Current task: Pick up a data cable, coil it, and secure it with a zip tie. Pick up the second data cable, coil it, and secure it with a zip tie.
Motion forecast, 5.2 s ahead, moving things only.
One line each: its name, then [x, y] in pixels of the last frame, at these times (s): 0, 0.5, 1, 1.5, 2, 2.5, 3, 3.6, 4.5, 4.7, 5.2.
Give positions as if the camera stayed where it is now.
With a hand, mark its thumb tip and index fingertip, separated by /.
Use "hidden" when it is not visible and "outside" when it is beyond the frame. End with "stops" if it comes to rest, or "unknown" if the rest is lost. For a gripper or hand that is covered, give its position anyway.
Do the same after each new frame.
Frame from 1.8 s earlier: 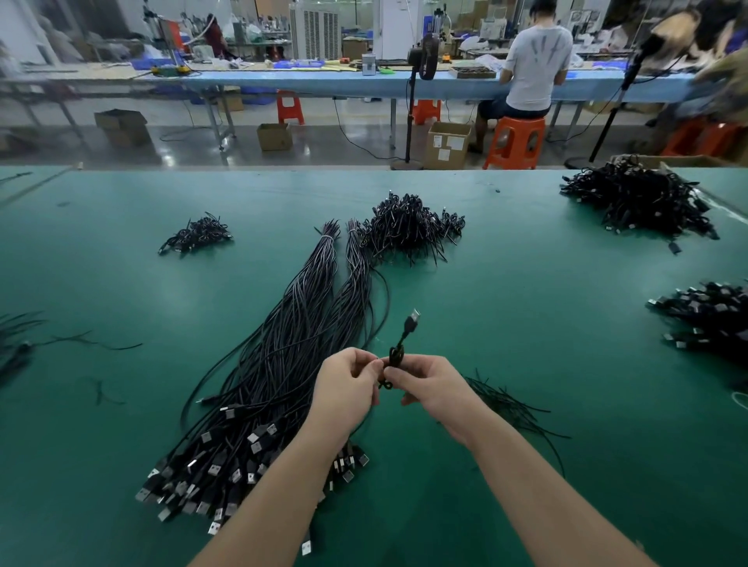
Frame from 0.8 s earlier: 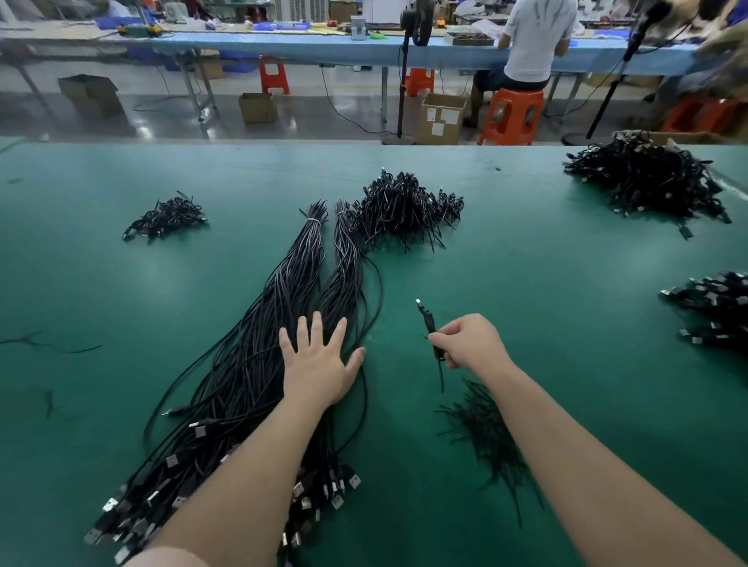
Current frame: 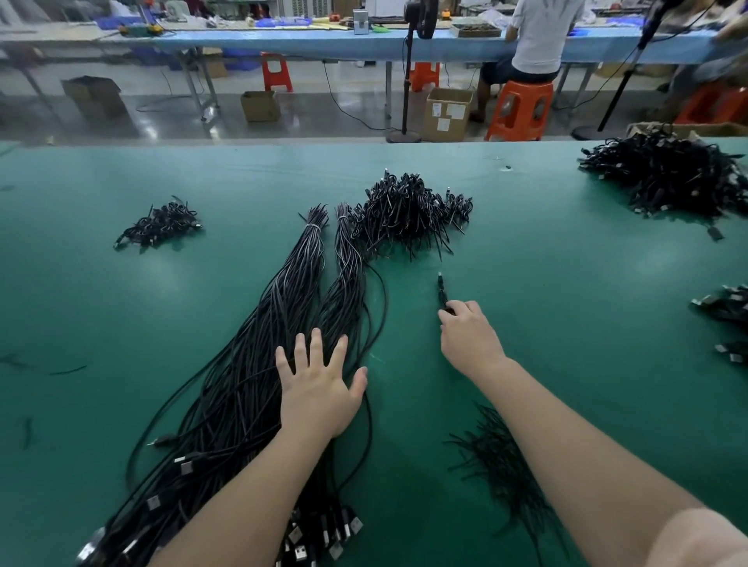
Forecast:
black USB data cable: hidden hidden [365, 397] [365, 397] [377, 409] [358, 430] [373, 424] [340, 396] [330, 429] [324, 404] [281, 374]
left hand: [361, 366]/[340, 331] [360, 366]/[340, 332] [357, 361]/[340, 332] [355, 371]/[347, 338] [361, 392]/[363, 388] [389, 405]/[380, 449] [373, 404]/[378, 410] [302, 343]/[333, 345] [331, 426]/[357, 454] [334, 401]/[359, 408] [246, 340]/[284, 326]
right hand: [449, 323]/[444, 315] [417, 344]/[424, 318] [371, 443]/[363, 405] [373, 433]/[371, 398] [379, 426]/[375, 404] [370, 438]/[373, 387] [366, 427]/[361, 434] [362, 430]/[358, 428] [342, 409]/[351, 416] [324, 374]/[324, 397] [299, 386]/[308, 411]

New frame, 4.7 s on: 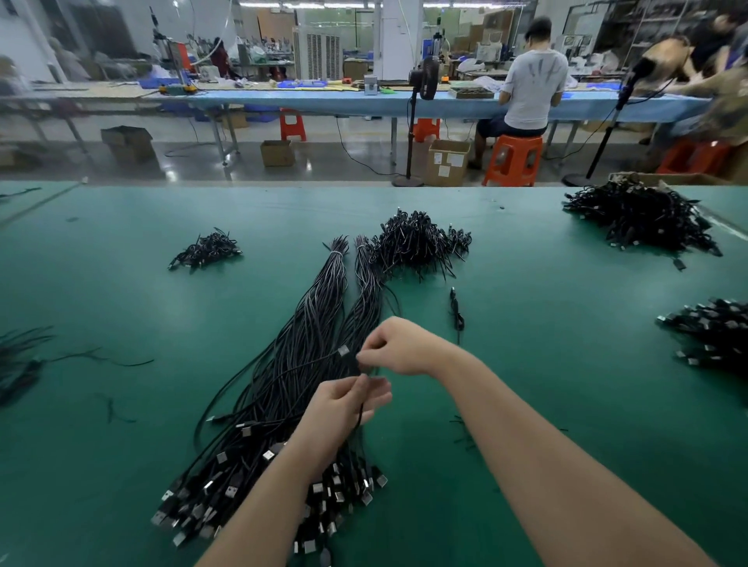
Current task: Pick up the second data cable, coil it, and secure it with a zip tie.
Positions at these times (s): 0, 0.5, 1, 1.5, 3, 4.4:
black USB data cable: [361, 374] [330, 350] [324, 342] [368, 365] [347, 331] [355, 334]
left hand: [368, 371]/[385, 382] [302, 327]/[329, 319] [301, 295]/[328, 286] [380, 337]/[409, 334] [324, 295]/[348, 288] [342, 301]/[368, 306]
right hand: [361, 352]/[362, 367] [346, 356]/[352, 375] [367, 346]/[380, 373] [363, 319]/[387, 342] [360, 351]/[366, 379] [367, 373]/[372, 402]

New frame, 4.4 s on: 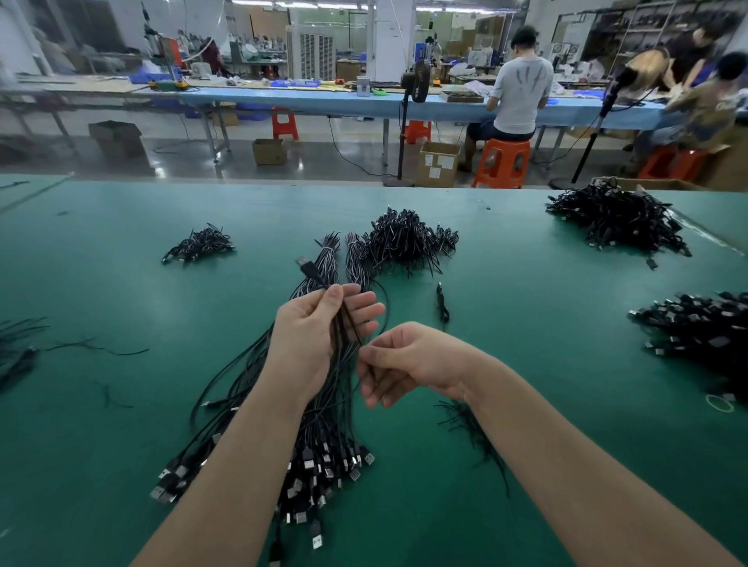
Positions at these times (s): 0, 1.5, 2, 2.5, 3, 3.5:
black USB data cable: [346, 317] [372, 333] [374, 335] [379, 343] [382, 356] [367, 343]
left hand: [334, 288]/[358, 293] [375, 309]/[397, 323] [379, 315]/[399, 332] [386, 327]/[400, 345] [380, 338]/[364, 363] [390, 338]/[374, 357]
right hand: [356, 352]/[360, 378] [361, 371]/[361, 355] [362, 364]/[364, 356] [363, 369]/[369, 360] [370, 363]/[372, 380] [377, 361]/[370, 366]

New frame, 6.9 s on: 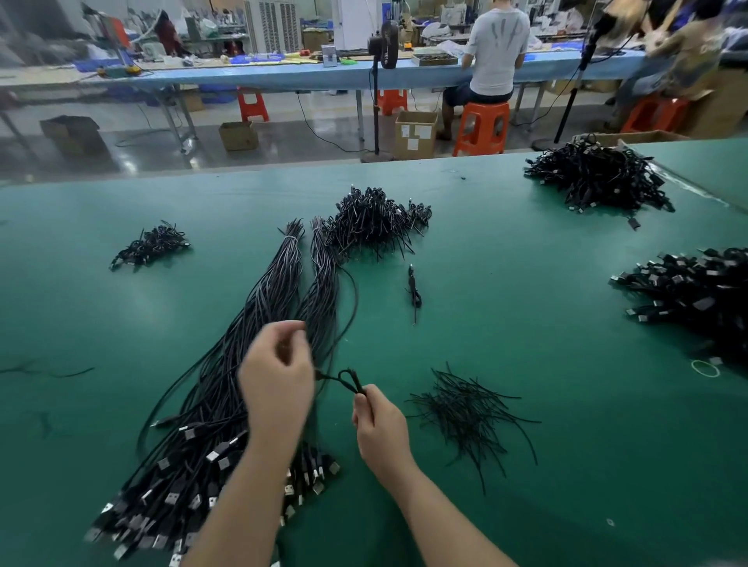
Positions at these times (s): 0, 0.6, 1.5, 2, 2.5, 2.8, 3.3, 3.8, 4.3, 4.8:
black USB data cable: [353, 386] [360, 384] [355, 382] [355, 383] [351, 398] [341, 396] [342, 407] [342, 409] [345, 402] [337, 381]
thin black tie: hidden [376, 378] [371, 378] [372, 378] [358, 385] [344, 386] [346, 393] hidden hidden hidden
left hand: [298, 337]/[303, 328] [350, 387]/[360, 386] [349, 388]/[358, 389] [345, 398]/[346, 398] [340, 398]/[348, 385] [339, 398]/[345, 399] [343, 400]/[339, 399] [339, 385]/[343, 395] [337, 391]/[340, 394] [327, 377]/[332, 383]
right hand: [356, 394]/[357, 418] [362, 392]/[359, 412] [360, 390]/[352, 397] [362, 389]/[362, 400] [351, 395]/[357, 408] [345, 402]/[355, 409] [350, 407]/[357, 412] [367, 439]/[367, 429] [365, 407]/[362, 405] [352, 396]/[336, 364]

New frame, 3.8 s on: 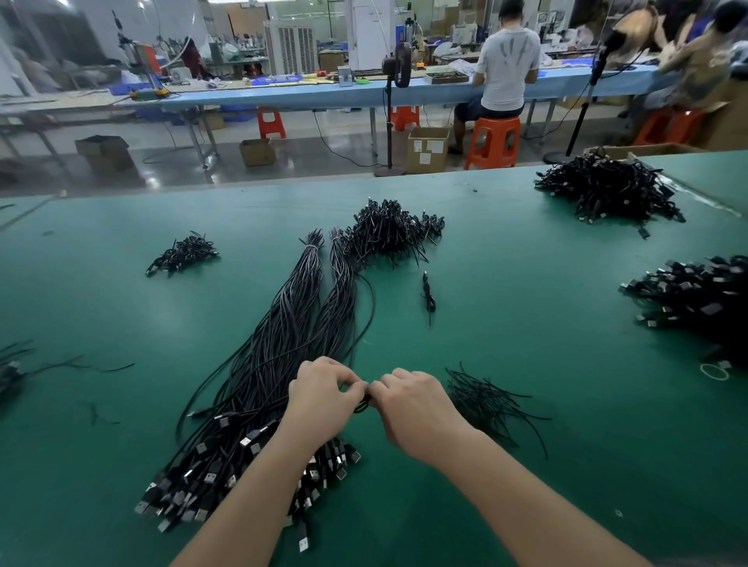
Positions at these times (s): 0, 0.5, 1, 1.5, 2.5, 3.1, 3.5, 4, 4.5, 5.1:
black USB data cable: [363, 400] [366, 394] [360, 373] [373, 374] [373, 365] [363, 364] [373, 371] [359, 358] [366, 366] [364, 367]
left hand: [361, 378]/[364, 386] [358, 384]/[362, 387] [350, 370]/[355, 375] [363, 369]/[365, 374] [364, 363]/[363, 370] [355, 365]/[358, 371] [359, 362]/[360, 370] [350, 366]/[355, 368] [357, 367]/[358, 373] [357, 368]/[361, 374]
right hand: [387, 428]/[387, 419] [384, 399]/[382, 397] [374, 386]/[359, 357] [371, 365]/[370, 373] [366, 359]/[368, 367] [361, 371]/[360, 355] [367, 354]/[370, 352] [370, 374]/[361, 353] [366, 362]/[367, 369] [366, 374]/[359, 356]

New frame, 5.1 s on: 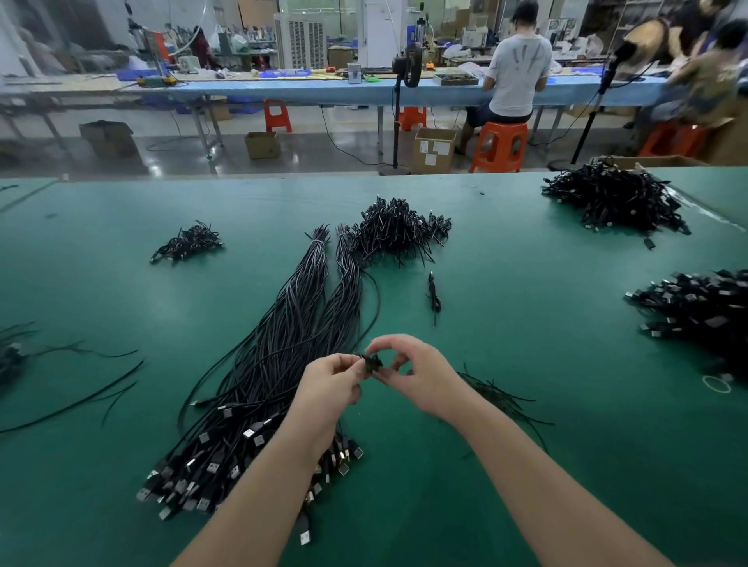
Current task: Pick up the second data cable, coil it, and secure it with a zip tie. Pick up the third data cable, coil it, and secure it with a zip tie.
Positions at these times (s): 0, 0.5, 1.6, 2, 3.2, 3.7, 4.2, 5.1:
black USB data cable: [372, 364] [386, 379] [381, 366] [385, 362] [403, 290] [415, 292] [427, 294] [427, 294]
left hand: [364, 365]/[368, 371] [356, 371]/[365, 373] [363, 361]/[369, 364] [378, 366]/[371, 361] [403, 300]/[399, 312] unknown
right hand: [374, 370]/[367, 353] [376, 365]/[369, 380] [376, 359]/[368, 373] [381, 360]/[380, 366] [368, 394]/[375, 375] unknown

